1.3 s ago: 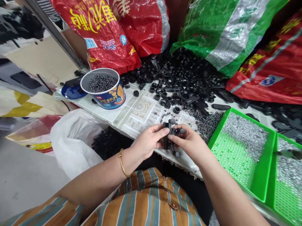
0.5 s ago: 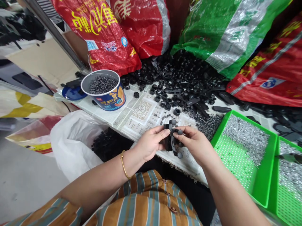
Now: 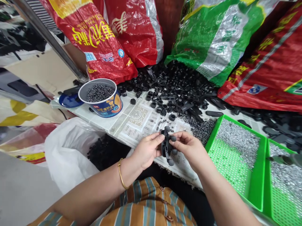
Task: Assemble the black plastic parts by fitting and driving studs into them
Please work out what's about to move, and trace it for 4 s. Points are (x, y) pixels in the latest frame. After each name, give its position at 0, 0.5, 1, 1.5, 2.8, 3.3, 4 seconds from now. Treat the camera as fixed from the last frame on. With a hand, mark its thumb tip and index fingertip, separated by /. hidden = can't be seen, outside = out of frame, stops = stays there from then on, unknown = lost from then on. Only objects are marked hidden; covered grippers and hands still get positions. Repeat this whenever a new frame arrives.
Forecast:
black plastic wheeled assembly: (168, 145) (167, 145) (166, 144) (165, 145) (154, 134) (150, 133) (154, 133)
black oblong plastic cover plate: hidden hidden hidden hidden (178, 153) (159, 141) (155, 136)
left hand: (166, 136)/(167, 137) (165, 137)/(168, 135) (169, 146)/(165, 130) (166, 148)/(165, 130) (157, 137)/(148, 126) (153, 135)/(146, 128) (152, 137)/(147, 129)
right hand: (169, 141)/(171, 139) (169, 141)/(171, 139) (167, 141)/(166, 138) (166, 140)/(166, 139) (186, 150)/(191, 148) (170, 145)/(173, 148) (167, 140)/(169, 143)

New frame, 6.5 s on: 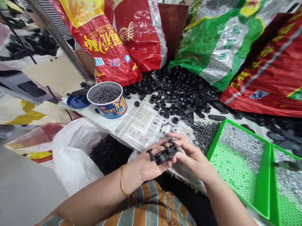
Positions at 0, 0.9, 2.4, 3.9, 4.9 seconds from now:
black plastic wheeled assembly: (163, 151) (172, 147) (172, 152) (177, 156) (195, 163)
black oblong plastic cover plate: (166, 156) (172, 150) (172, 155) (177, 160) (196, 164)
gray electric screwdriver: (294, 166) (294, 166) (294, 166) (294, 166) outside
left hand: (167, 145)/(171, 145) (164, 152)/(163, 151) (165, 157)/(163, 157) (168, 164)/(167, 154) (200, 162)/(194, 163)
right hand: (176, 151)/(170, 145) (182, 155)/(180, 148) (184, 160)/(182, 155) (189, 163)/(189, 161) outside

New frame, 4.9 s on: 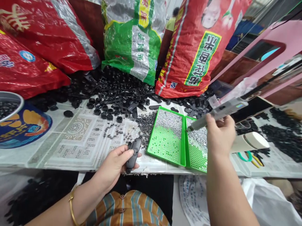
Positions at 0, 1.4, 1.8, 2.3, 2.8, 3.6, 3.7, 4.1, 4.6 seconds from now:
black plastic wheeled assembly: (132, 153) (136, 149) stops
black oblong plastic cover plate: (134, 153) (138, 149) stops
gray electric screwdriver: (219, 113) (204, 132) (213, 134) (205, 133) (200, 133) (190, 133) (189, 133) (181, 136) (177, 138)
left hand: (134, 150)/(133, 153) (139, 147)/(137, 150) stops
right hand: (210, 115)/(216, 113) (192, 133)/(185, 127) (204, 134)/(189, 127) (193, 134)/(182, 127) (187, 135)/(179, 128) (187, 134)/(169, 126) (184, 134)/(167, 126) (171, 139)/(158, 136) (166, 144)/(152, 135)

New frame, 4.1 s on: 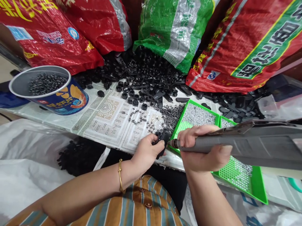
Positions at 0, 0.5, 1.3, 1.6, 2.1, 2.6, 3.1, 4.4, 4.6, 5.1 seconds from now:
black plastic wheeled assembly: (162, 141) (160, 140) (158, 143) (157, 143) (159, 146) (158, 145) (158, 147) (181, 132) (182, 132) (163, 130)
black oblong plastic cover plate: (163, 142) (161, 141) (160, 144) (159, 145) (159, 148) (159, 147) (159, 149) (181, 135) (183, 136) (164, 131)
gray electric screwdriver: (248, 144) (244, 145) (247, 136) (255, 137) (249, 138) (241, 134) (238, 134) (247, 126) (245, 128) (272, 147)
left hand: (164, 141)/(161, 145) (163, 140)/(161, 144) (163, 139)/(160, 136) (163, 139)/(158, 137) (164, 141)/(159, 139) (164, 141)/(159, 139) (164, 142)/(160, 140) (176, 145)/(168, 131) (175, 147)/(171, 145) (160, 139)/(158, 141)
right hand: (229, 144)/(202, 135) (222, 149)/(196, 132) (229, 135)/(213, 123) (236, 136)/(216, 124) (255, 140)/(213, 121) (245, 136)/(209, 118) (228, 136)/(200, 126) (196, 125)/(205, 117) (198, 125)/(208, 118) (249, 144)/(228, 129)

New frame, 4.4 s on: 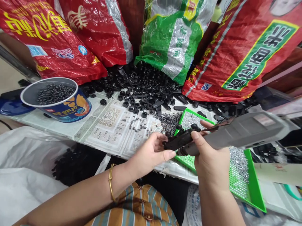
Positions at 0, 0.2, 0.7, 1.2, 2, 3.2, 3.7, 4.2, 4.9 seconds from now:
black plastic wheeled assembly: (179, 139) (181, 139) (163, 137) (163, 140) (163, 142) (161, 142) (169, 154) (162, 139) (164, 142)
black oblong plastic cover plate: (180, 142) (182, 143) (164, 138) (164, 140) (164, 144) (162, 144) (169, 157) (162, 139) (164, 144)
gray electric screwdriver: (236, 134) (234, 136) (258, 153) (243, 149) (239, 146) (228, 141) (279, 154) (247, 150) (256, 156)
left hand: (175, 151)/(168, 138) (175, 153)/(171, 151) (160, 145)/(158, 148) (158, 145)/(156, 148) (161, 148)/(159, 151) (158, 148)/(157, 151) (160, 158)/(160, 159) (155, 146)/(153, 147) (160, 148)/(157, 152)
right hand: (193, 132)/(200, 125) (195, 133)/(203, 126) (238, 150)/(221, 137) (227, 147)/(213, 136) (280, 150)/(219, 127) (259, 144)/(213, 120) outside/(249, 133) (231, 150)/(213, 137) (299, 164)/(234, 133)

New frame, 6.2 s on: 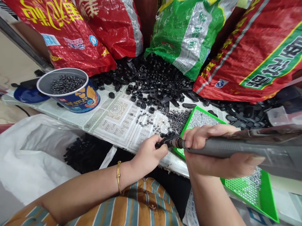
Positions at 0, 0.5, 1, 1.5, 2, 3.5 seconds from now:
black plastic wheeled assembly: (168, 140) (166, 140) (192, 150) (193, 153) (183, 150) (137, 130)
black oblong plastic cover plate: (168, 142) (167, 142) (192, 153) (193, 156) (184, 151) (137, 131)
gray electric screwdriver: (252, 152) (247, 154) outside outside outside outside
left hand: (167, 146)/(164, 149) (166, 147)/(163, 149) (182, 154)/(181, 156) (185, 156)/(185, 157) (176, 158)/(174, 159) (135, 128)/(140, 125)
right hand: (268, 154)/(215, 136) (249, 156)/(208, 142) outside outside/(294, 160) (262, 169)/(273, 160) (142, 135)/(143, 128)

